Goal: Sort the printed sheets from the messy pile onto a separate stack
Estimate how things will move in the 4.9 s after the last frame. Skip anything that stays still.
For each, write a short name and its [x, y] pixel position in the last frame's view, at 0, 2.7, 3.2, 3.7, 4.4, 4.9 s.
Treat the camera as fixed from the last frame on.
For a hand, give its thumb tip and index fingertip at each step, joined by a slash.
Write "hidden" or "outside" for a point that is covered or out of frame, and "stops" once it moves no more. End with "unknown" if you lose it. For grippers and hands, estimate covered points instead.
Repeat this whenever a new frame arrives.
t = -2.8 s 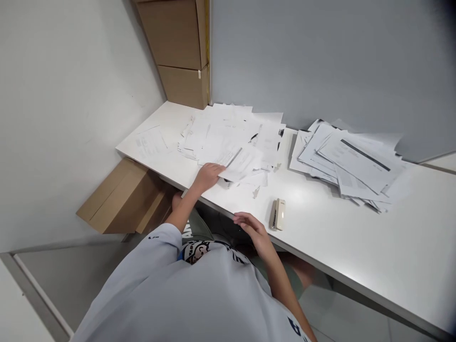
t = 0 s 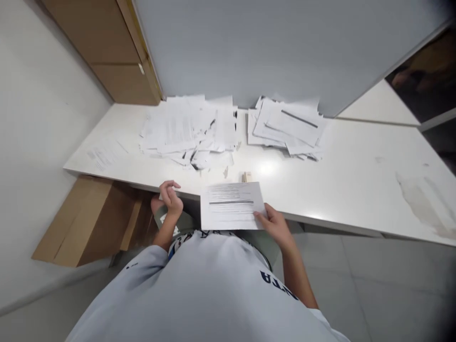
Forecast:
printed sheets with black stripe: [232, 205] [292, 124] stops
set of white text sheets: [178, 126] [188, 143] [182, 187] [169, 191] [175, 171] [182, 186]
left hand: [169, 188]/[173, 184] [181, 164]/[188, 158] [162, 192]/[160, 188] [157, 197]/[155, 195] [152, 172]/[148, 171] [154, 177]/[154, 177]
right hand: [254, 211]/[252, 208] [311, 181]/[312, 180] [216, 222]/[207, 221] [183, 211]/[181, 214] [194, 168]/[203, 149] [206, 184]/[203, 185]

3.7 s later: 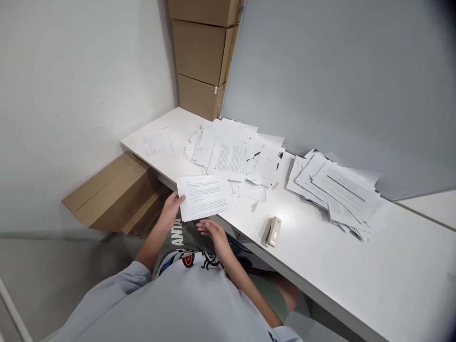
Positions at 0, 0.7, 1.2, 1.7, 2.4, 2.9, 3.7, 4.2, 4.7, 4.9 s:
set of white text sheets: [202, 197] [214, 181] [216, 198] [282, 269] [306, 279] [397, 203] [347, 182] stops
set of white text sheets: [229, 158] [229, 158] [229, 158] [229, 158] [229, 158] [229, 158] [229, 158] [246, 170] [203, 205] [205, 203]
left hand: [188, 196]/[185, 194] [192, 173]/[189, 170] [193, 178]/[192, 178] [240, 200]/[240, 204] [280, 241]/[295, 236] [281, 245]/[292, 227] [222, 177]/[225, 167] [224, 184]/[232, 180] [179, 204]/[182, 197] [192, 209]/[193, 205]
right hand: [205, 221]/[199, 222] [232, 186]/[245, 172] [238, 207]/[232, 205] [304, 293]/[298, 289] [333, 307]/[323, 293] [411, 230]/[411, 232] [331, 271]/[350, 270] [337, 270]/[348, 268] [225, 232]/[217, 230] [217, 220]/[210, 227]

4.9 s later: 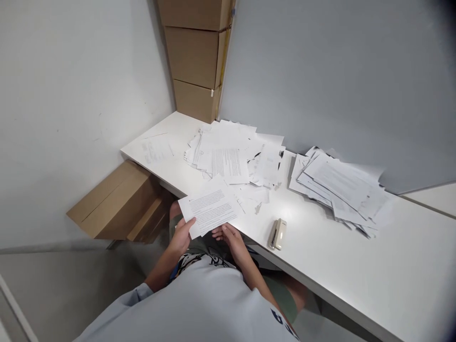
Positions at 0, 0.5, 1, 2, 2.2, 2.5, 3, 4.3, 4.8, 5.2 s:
set of white text sheets: [209, 208] [227, 188] [234, 193] [231, 187] [230, 196] [259, 253] [306, 287] [395, 190] [354, 184] [354, 184]
set of white text sheets: [228, 163] [228, 163] [228, 163] [228, 163] [228, 163] [228, 163] [228, 163] [228, 163] [229, 164] [237, 183]
left hand: [196, 215]/[197, 210] [199, 187]/[197, 183] [204, 180]/[192, 164] [209, 175]/[209, 171] [204, 181]/[204, 185] [213, 199]/[217, 199] [291, 241]/[298, 231] [282, 255]/[293, 240] [229, 188]/[224, 175] [229, 209]/[229, 197]
right hand: [222, 225]/[215, 232] [249, 210]/[257, 198] [259, 205]/[263, 204] [253, 203]/[250, 200] [260, 214]/[255, 218] [285, 263]/[278, 259] [335, 307]/[333, 295] [436, 201]/[430, 203] unknown

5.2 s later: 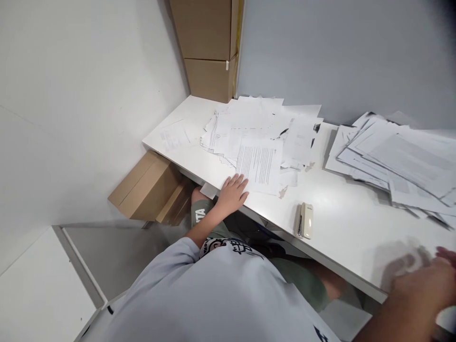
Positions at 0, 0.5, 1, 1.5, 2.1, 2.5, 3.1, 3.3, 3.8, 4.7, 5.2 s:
set of white text sheets: [256, 164] [256, 172] [244, 186] [233, 197] [256, 195] [257, 185] [316, 251] [349, 274] [363, 260] outside [422, 155]
beige stapler: [305, 220] [305, 220] [305, 220] [305, 220] [305, 220] [305, 220] [303, 211] [322, 224] [316, 217] [311, 213] [311, 213]
left hand: [248, 192]/[247, 180] [251, 163]/[247, 147] [231, 203]/[233, 194] [228, 196]/[224, 191] [236, 199]/[234, 188] [229, 170]/[229, 160] [267, 176]/[272, 180] [328, 216]/[324, 205] [325, 207]/[331, 196] [328, 203]/[328, 182] [274, 173]/[274, 160]

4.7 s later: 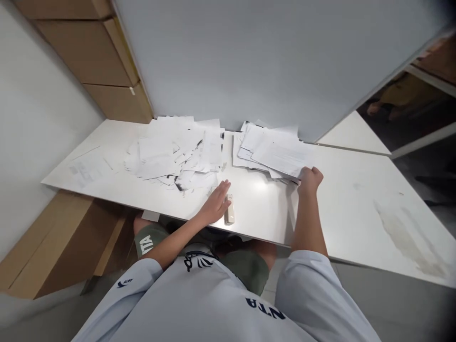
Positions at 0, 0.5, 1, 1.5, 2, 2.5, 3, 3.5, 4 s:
set of white text sheets: [285, 154] [270, 154] stops
lightly printed white sheets: [157, 157] [157, 157] [161, 161] [176, 188] [184, 233] [187, 204] [183, 206] [235, 252] [264, 246]
left hand: [234, 202]/[231, 185] [198, 187]/[196, 176] [167, 187]/[159, 177] [171, 202]/[168, 189] [168, 234]/[165, 220] [155, 197]/[172, 186] [153, 198]/[142, 183] [189, 217]/[192, 205] [232, 228]/[242, 222]

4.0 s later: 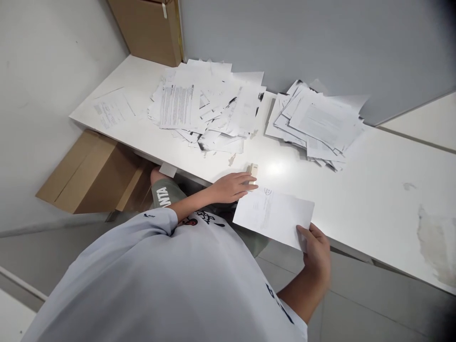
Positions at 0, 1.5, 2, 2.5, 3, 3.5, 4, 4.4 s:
lightly printed white sheets: [274, 215] [316, 127] stops
densely printed sheet with black marks: [178, 106] [178, 106] [177, 116] [183, 130] [194, 143] [204, 176] [206, 172] [210, 173]
densely printed sheet with black marks: hidden hidden hidden [170, 106] [171, 122] [179, 146] [179, 147] [178, 150]
left hand: [246, 193]/[258, 190] [216, 171]/[227, 158] [193, 140]/[196, 131] [193, 154]/[198, 144] [183, 162]/[184, 142] [179, 185]/[192, 177] [180, 183]/[189, 170] [176, 177]/[181, 175]
right hand: [296, 226]/[296, 221] [343, 164]/[343, 161] [327, 187]/[335, 184] unknown

